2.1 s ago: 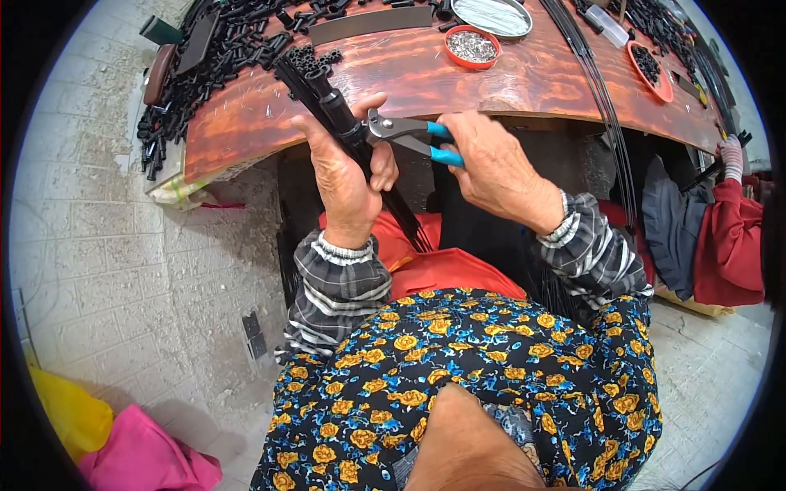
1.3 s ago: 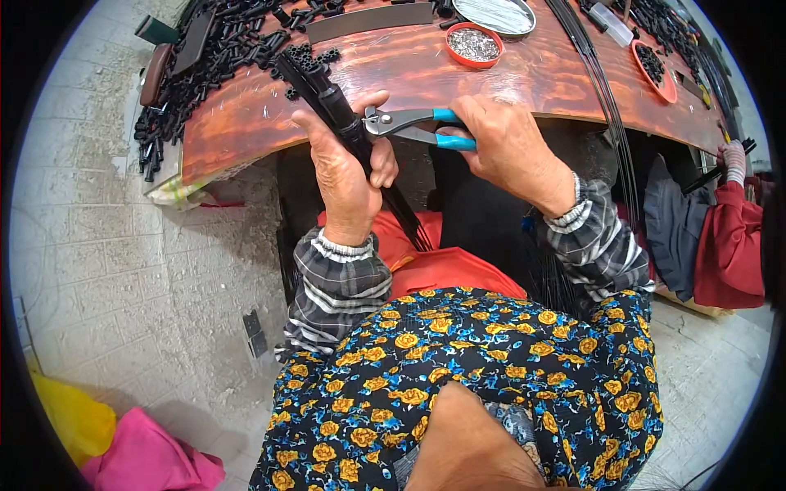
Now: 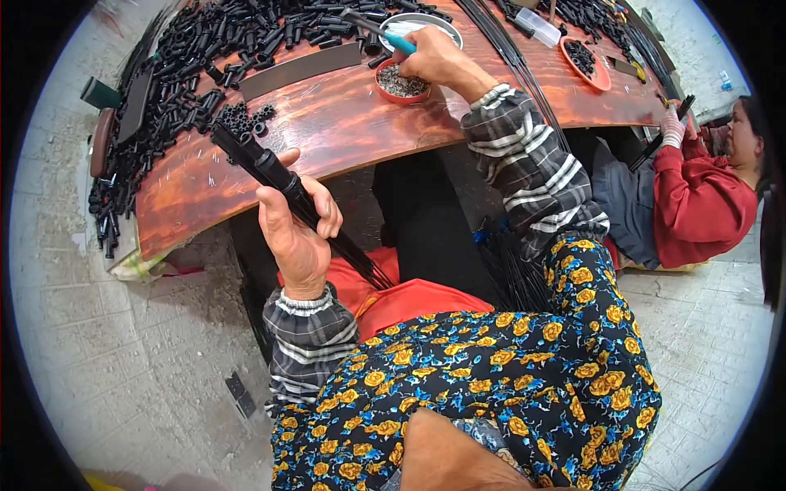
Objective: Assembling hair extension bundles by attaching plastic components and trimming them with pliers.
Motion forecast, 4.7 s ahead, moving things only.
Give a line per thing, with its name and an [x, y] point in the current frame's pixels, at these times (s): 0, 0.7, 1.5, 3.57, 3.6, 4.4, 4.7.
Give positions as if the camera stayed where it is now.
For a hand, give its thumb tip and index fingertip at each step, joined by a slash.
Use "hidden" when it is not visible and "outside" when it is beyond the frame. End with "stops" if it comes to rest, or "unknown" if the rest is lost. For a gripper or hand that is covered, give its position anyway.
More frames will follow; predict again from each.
teal-handled pliers: [383, 33] [436, 94] [389, 116] [326, 120] [327, 122] [378, 181] [355, 187]
black rod bundle with long plastic sleeve: [302, 203] [324, 209] [311, 223] [314, 225] [312, 226] [299, 233] [302, 227]
tiny metal cap: hidden [369, 157] [345, 197] [312, 198] [310, 201] hidden hidden
left hand: [251, 193]/[297, 151] [275, 208]/[320, 153] [339, 202]/[299, 152] [241, 216]/[310, 161] [240, 217]/[309, 160] [227, 220]/[321, 158] [228, 215]/[320, 155]
right hand: [404, 66]/[399, 59] [381, 153]/[372, 126] [354, 181]/[338, 142] [320, 195]/[290, 147] [318, 197]/[290, 146] [407, 179]/[405, 162] [404, 182]/[372, 151]

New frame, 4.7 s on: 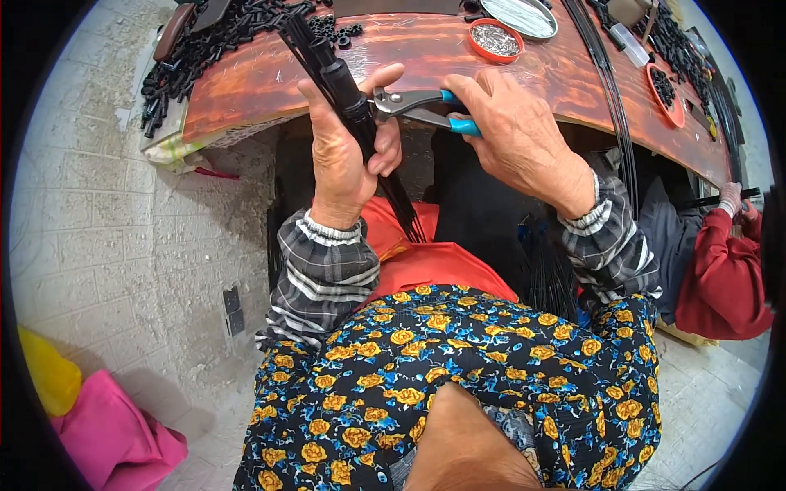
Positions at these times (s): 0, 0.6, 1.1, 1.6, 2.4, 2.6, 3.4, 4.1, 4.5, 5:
teal-handled pliers: [430, 108] [425, 110] [415, 121] [389, 109] [414, 58] stops
black rod bundle with long plastic sleeve: [364, 130] [359, 133] [347, 137] [337, 140] [256, 161] [179, 204] hidden hidden hidden hidden
black rod bundle threaded on wire: hidden hidden hidden hidden hidden hidden [555, 162] [379, 129] [373, 104] [383, 95]
left hand: [294, 89]/[401, 74] [286, 98]/[403, 87] [272, 97]/[383, 80] [271, 105]/[374, 90] [172, 89]/[198, 69] [65, 147]/[92, 120] [424, 236]/[416, 208] [353, 162]/[361, 142] [348, 39]/[353, 27] outside/[356, 3]
right hand: [474, 128]/[453, 85] [464, 111]/[473, 93] [435, 132]/[449, 114] [435, 107]/[446, 101] [408, 202]/[422, 203] [414, 253]/[404, 248] [418, 176]/[420, 168] [388, 221]/[411, 215] [389, 89]/[397, 73] [348, 30]/[359, 25]

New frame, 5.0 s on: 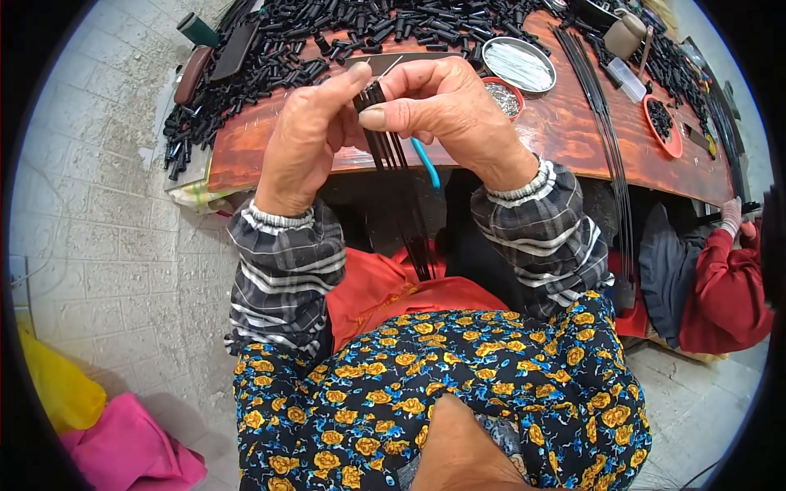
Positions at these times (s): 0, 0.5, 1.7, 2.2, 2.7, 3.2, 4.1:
black rod bundle threaded on wire: [399, 182] [411, 183] [394, 180] [429, 180] [421, 179] [415, 177] [405, 187]
left hand: [349, 70]/[372, 88] [365, 98]/[370, 86] [354, 79]/[359, 73] unknown
right hand: [366, 120]/[375, 111] [392, 103]/[392, 90] [373, 96]/[367, 97] [407, 80]/[393, 88] [397, 77]/[387, 92] [392, 81]/[383, 94] [412, 92]/[397, 90]

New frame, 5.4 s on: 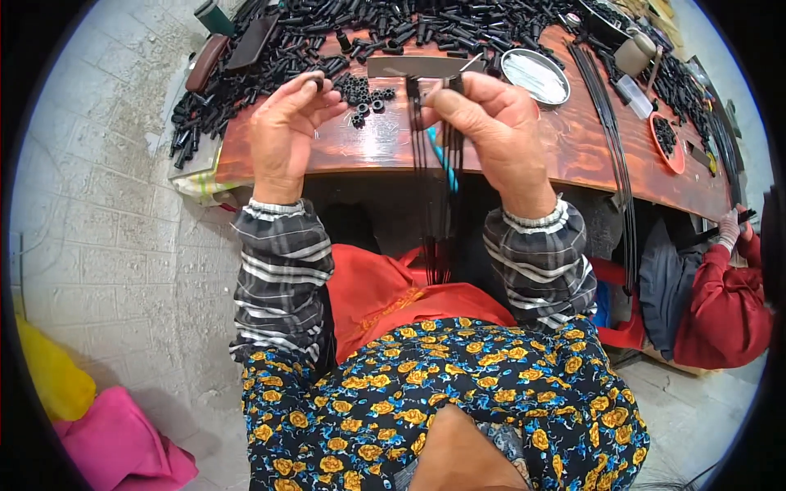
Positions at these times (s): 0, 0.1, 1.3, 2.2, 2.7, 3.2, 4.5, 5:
black rod bundle threaded on wire: [437, 178] [428, 192] [422, 201] [425, 191] [435, 193] [430, 198] [442, 232] [457, 200]
small black plastic ring: [323, 85] [327, 60] [380, 74] [381, 76] [397, 79] [389, 76] [399, 126] [451, 76]
left hand: [313, 86]/[323, 76] [302, 57]/[336, 39] [361, 66]/[375, 53] [379, 84]/[390, 60] [388, 84]/[406, 61] [378, 83]/[394, 58] [385, 136]/[424, 91] [406, 106]/[410, 89]
right hand: [438, 101]/[425, 103] [409, 114]/[396, 122] [382, 119]/[390, 118] [391, 114]/[391, 116] [407, 107]/[414, 123] [397, 106]/[408, 121] [408, 162]/[399, 166] [449, 110]/[452, 127]

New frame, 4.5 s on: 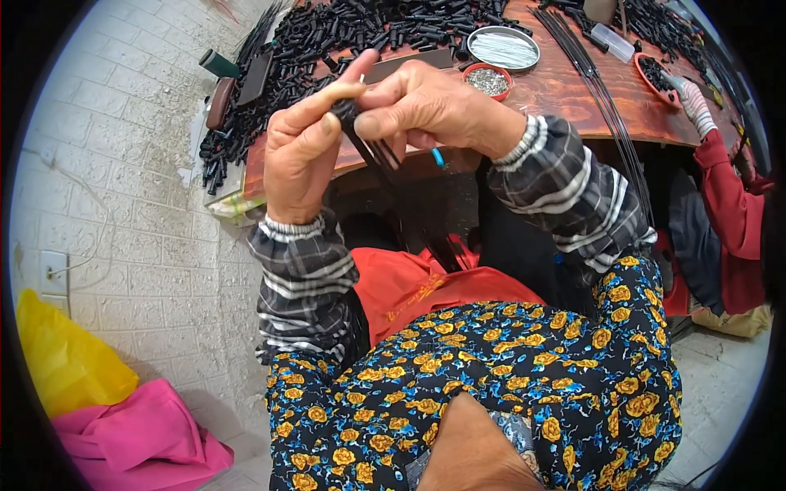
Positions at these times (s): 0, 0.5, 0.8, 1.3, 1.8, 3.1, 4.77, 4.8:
teal-handled pliers: [437, 156] [437, 156] [437, 156] hidden hidden [423, 117] [431, 198] [430, 197]
black rod bundle threaded on wire: [403, 187] [426, 164] [424, 164] [433, 162] [396, 145] [357, 205] [373, 212] [370, 210]
small black plastic ring: [345, 110] [391, 64] [396, 67] [412, 73] [342, 53] [322, 173] [363, 206] [360, 204]
left hand: [333, 120]/[357, 80] [360, 97]/[365, 84] [383, 83]/[387, 80] [407, 89]/[405, 71] [365, 66]/[356, 44] [304, 183]/[345, 166] [393, 215]/[382, 174] [393, 214]/[383, 174]
right hand: [356, 135]/[360, 143] [395, 90]/[408, 105] [405, 93]/[415, 105] [421, 99]/[408, 115] [386, 169]/[385, 161] [433, 165]/[432, 115] [474, 240]/[447, 225] [473, 240]/[448, 223]

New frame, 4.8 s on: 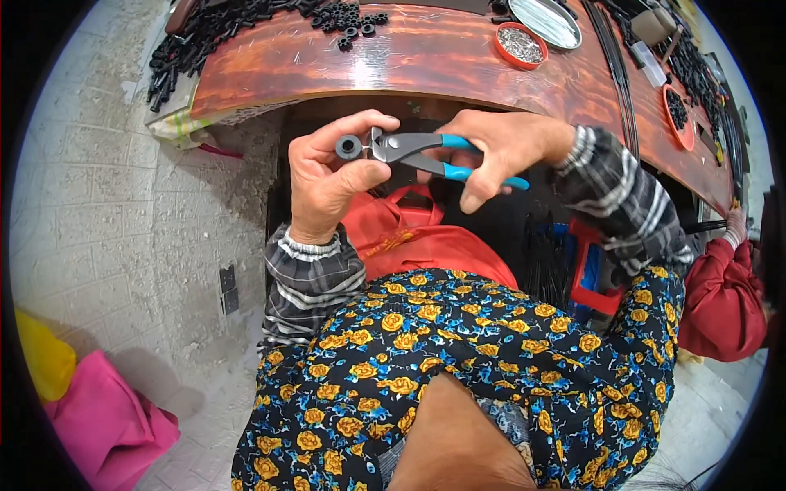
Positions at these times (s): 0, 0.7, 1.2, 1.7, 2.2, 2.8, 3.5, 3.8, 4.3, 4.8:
teal-handled pliers: [430, 153] [438, 132] [462, 127] [461, 149] [425, 107] [435, 105] [498, 30] [506, 21] [534, 14] [569, 57]
black rod bundle threaded on wire: [360, 157] [367, 155] [386, 157] [401, 148] [368, 142] [378, 144] [359, 147] [383, 140] [416, 123] [445, 140]
small black plastic ring: [348, 147] [357, 148] [379, 147] [391, 130] [351, 99] [364, 97] [309, 100] [354, 89] [400, 77] [439, 85]
left hand: [391, 169]/[386, 115] [418, 172]/[408, 116] [429, 178]/[428, 109] [408, 131]/[431, 104] [296, 59]/[396, 72] [320, 59]/[405, 75] [253, 84]/[339, 73] [338, 95]/[377, 95] [388, 79]/[414, 82] [433, 87]/[449, 79]
right hand: [477, 220]/[444, 189] [493, 146]/[469, 107] [503, 146]/[498, 93] [507, 189]/[500, 174] [466, 132]/[447, 76] [467, 112]/[476, 91] [499, 71]/[513, 64] [529, 46]/[531, 37] [531, 46]/[531, 38] [523, 84]/[517, 61]

